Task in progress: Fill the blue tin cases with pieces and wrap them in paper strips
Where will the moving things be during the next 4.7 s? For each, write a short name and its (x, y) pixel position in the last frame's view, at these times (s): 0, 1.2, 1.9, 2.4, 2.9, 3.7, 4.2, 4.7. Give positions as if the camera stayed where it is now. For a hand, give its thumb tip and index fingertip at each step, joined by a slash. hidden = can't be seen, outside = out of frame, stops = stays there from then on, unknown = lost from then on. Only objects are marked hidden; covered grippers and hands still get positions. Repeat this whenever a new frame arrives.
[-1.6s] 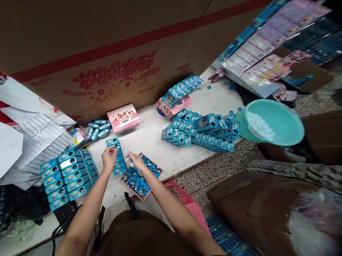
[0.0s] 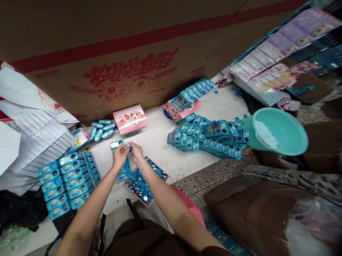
stack of blue tin case strips: (75, 181) (75, 181) (79, 180) (82, 187) (117, 174) (123, 165) stops
left hand: (128, 149)/(127, 146) (125, 153)/(125, 144) (72, 211)/(81, 199) (83, 199)/(84, 195) (118, 187)/(118, 183) (126, 193)/(115, 186) (153, 193)/(154, 192) (118, 144)/(121, 142)
right hand: (130, 140)/(129, 143) (142, 150)/(139, 152) (82, 152)/(83, 157) (80, 155)/(84, 165) (119, 141)/(120, 151) (140, 149)/(136, 152) (146, 175)/(145, 173) (144, 169)/(146, 165)

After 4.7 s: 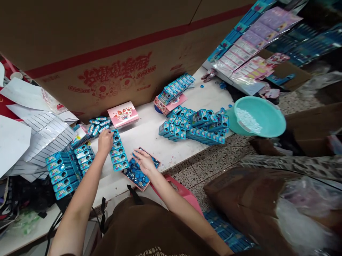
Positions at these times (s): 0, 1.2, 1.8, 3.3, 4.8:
left hand: (112, 135)/(115, 134) (116, 133)/(116, 130) (119, 134)/(116, 133) (114, 139)/(104, 132) (119, 144)/(115, 146)
right hand: (134, 153)/(136, 150) (119, 137)/(122, 137) (115, 140)/(120, 138) unknown

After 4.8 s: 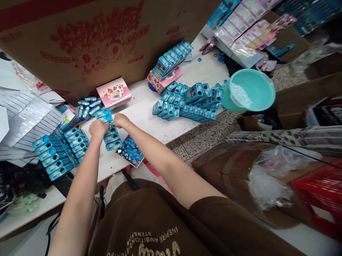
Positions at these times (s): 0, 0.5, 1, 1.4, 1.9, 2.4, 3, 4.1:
left hand: (109, 125)/(105, 127) (109, 123)/(107, 125) (128, 160)/(127, 157) (128, 155)/(129, 155) (123, 160)/(124, 160) (106, 147)/(105, 147) (104, 145)/(102, 146) (111, 132)/(103, 133)
right hand: (109, 125)/(114, 125) (119, 122)/(120, 125) (132, 155)/(129, 151) (133, 143)/(131, 138) (114, 135)/(111, 134) (115, 139)/(111, 134) (113, 130)/(110, 128) (111, 130)/(112, 124)

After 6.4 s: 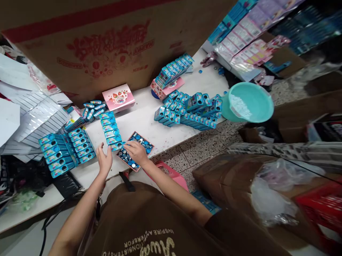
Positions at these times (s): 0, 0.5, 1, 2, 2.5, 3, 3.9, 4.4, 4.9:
strip of blue tin cases: (82, 145) (82, 145) (82, 145) (81, 146) (87, 148) (101, 158) stops
right hand: (126, 147)/(123, 146) (125, 155)/(119, 148) (125, 153)/(119, 150) (141, 159)/(137, 155) (131, 158)/(131, 148) (134, 154)/(133, 150) (133, 160)/(132, 158) (135, 151)/(133, 155) (134, 150)/(135, 151)

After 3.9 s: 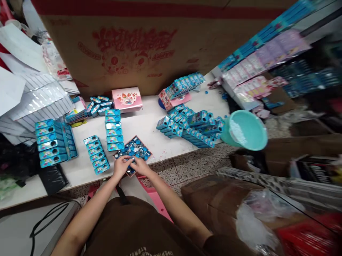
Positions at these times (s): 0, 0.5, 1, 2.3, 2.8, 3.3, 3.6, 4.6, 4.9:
left hand: (132, 158)/(131, 157) (134, 153)/(133, 151) (121, 162)/(121, 159) (106, 167)/(94, 164) (104, 163)/(95, 162) (105, 162)/(95, 162) stops
right hand: (130, 162)/(129, 160) (134, 153)/(131, 157) (133, 153)/(133, 153) (115, 166)/(115, 161) (106, 166)/(106, 159) (107, 167)/(106, 161) (108, 164)/(110, 164) (106, 162)/(112, 165) (106, 161)/(110, 164)

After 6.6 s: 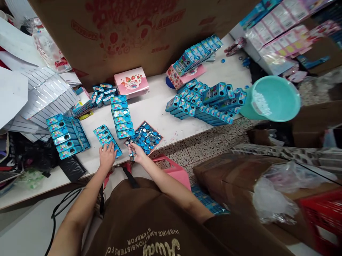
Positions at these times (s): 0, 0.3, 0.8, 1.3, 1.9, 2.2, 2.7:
handful of small blue round pieces: (131, 149) (129, 152) (124, 150) (126, 151) (130, 149) (129, 150) (121, 150)
left hand: (116, 150)/(115, 144) (115, 149)/(116, 145) (124, 155)/(120, 155) (108, 138)/(108, 136) (113, 144)/(112, 137) (113, 143)/(114, 140) (116, 148)/(117, 153)
right hand: (130, 142)/(130, 146) (128, 142)/(128, 145) (124, 140)/(125, 143) (123, 143)/(124, 146) (127, 142)/(128, 145) (125, 142)/(125, 145) (116, 147)/(118, 144)

